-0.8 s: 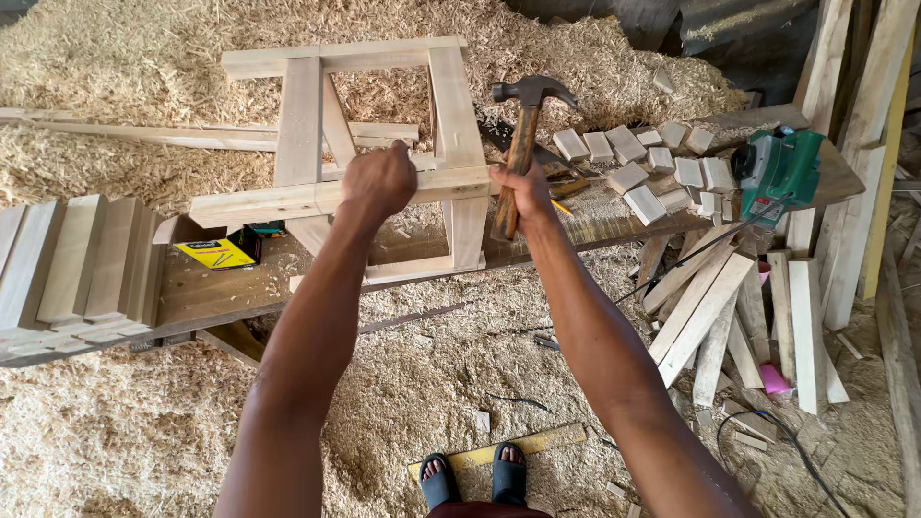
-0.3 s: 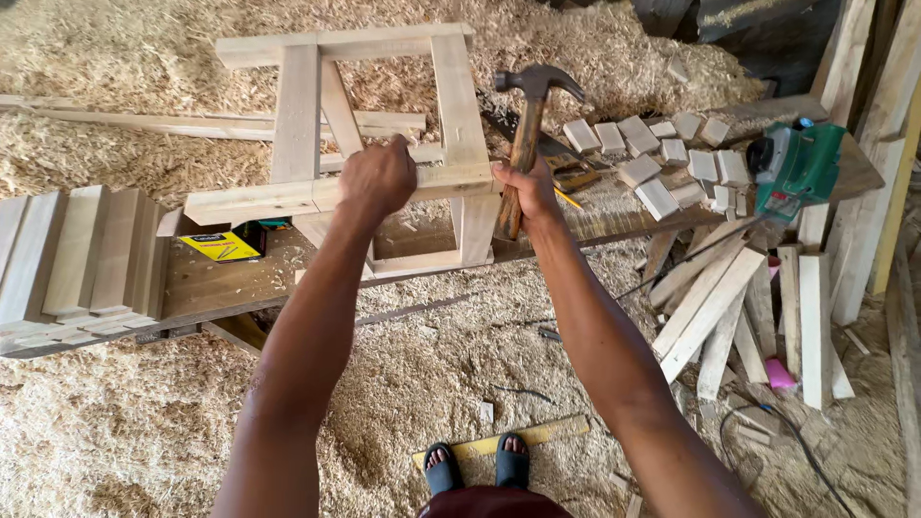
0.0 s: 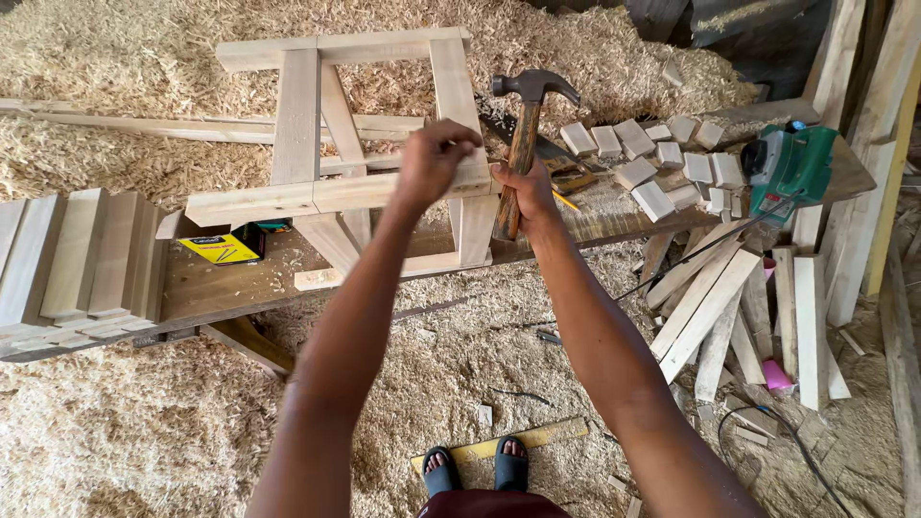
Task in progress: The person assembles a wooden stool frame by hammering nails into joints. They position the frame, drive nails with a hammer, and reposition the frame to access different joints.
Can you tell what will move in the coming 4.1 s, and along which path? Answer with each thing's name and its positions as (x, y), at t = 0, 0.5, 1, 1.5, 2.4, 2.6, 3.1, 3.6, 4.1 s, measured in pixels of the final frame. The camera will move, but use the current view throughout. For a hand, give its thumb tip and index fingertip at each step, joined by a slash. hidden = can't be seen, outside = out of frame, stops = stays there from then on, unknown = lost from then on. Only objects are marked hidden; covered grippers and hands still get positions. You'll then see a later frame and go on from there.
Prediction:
claw hammer with wooden handle: (524, 142) (530, 137) (536, 147) (571, 120) (566, 126) (560, 141) (534, 173) (513, 179) (512, 177)
left hand: (469, 146)/(477, 147) (480, 163)/(485, 158) (477, 163)/(483, 158) (482, 163)/(484, 159) (483, 163)/(483, 161) (481, 165)/(479, 159) (470, 171)/(458, 142) (461, 202)/(444, 182) (468, 199)/(444, 180)
right hand: (494, 165)/(506, 154) (501, 159)/(515, 155) (535, 179)/(542, 123) (567, 168)/(583, 83) (570, 167)/(578, 83) (550, 183)/(554, 103) (506, 203)/(526, 176) (477, 194)/(496, 178) (477, 192)/(494, 175)

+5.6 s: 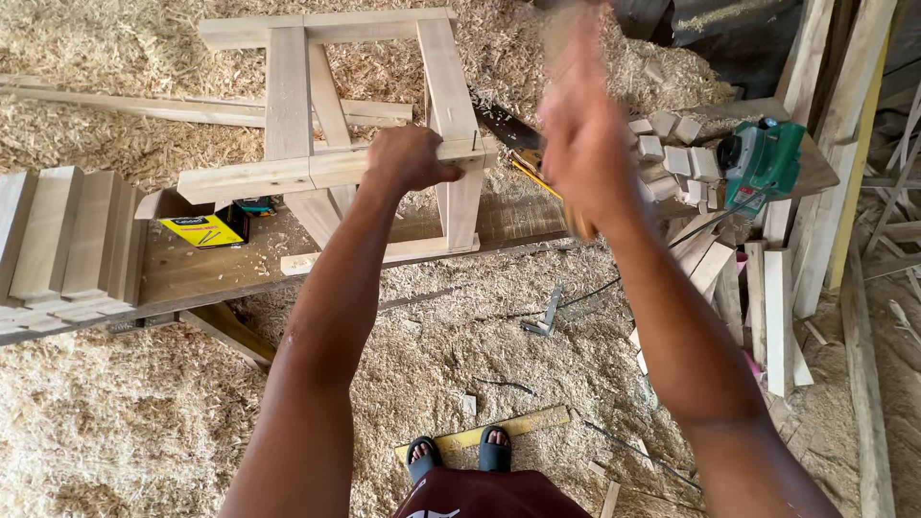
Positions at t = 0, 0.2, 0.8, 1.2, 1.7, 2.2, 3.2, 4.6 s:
claw hammer with wooden handle: (570, 94) (537, 144) (579, 82) (538, 157) (507, 170) (504, 169) (501, 174) (529, 154)
left hand: (461, 181)/(432, 168) (460, 179)/(430, 164) (460, 177)/(429, 166) (466, 180)/(437, 168) (458, 178)/(431, 164) (456, 178)/(427, 162) (462, 178)/(453, 106) (461, 173)/(461, 118)
right hand: (544, 102)/(580, 20) (530, 159)/(529, 75) (554, 80)/(582, 1) (521, 176)/(545, 147) (475, 172)/(492, 168) (473, 170)/(489, 167) (472, 169)/(488, 165) (512, 167)/(524, 110)

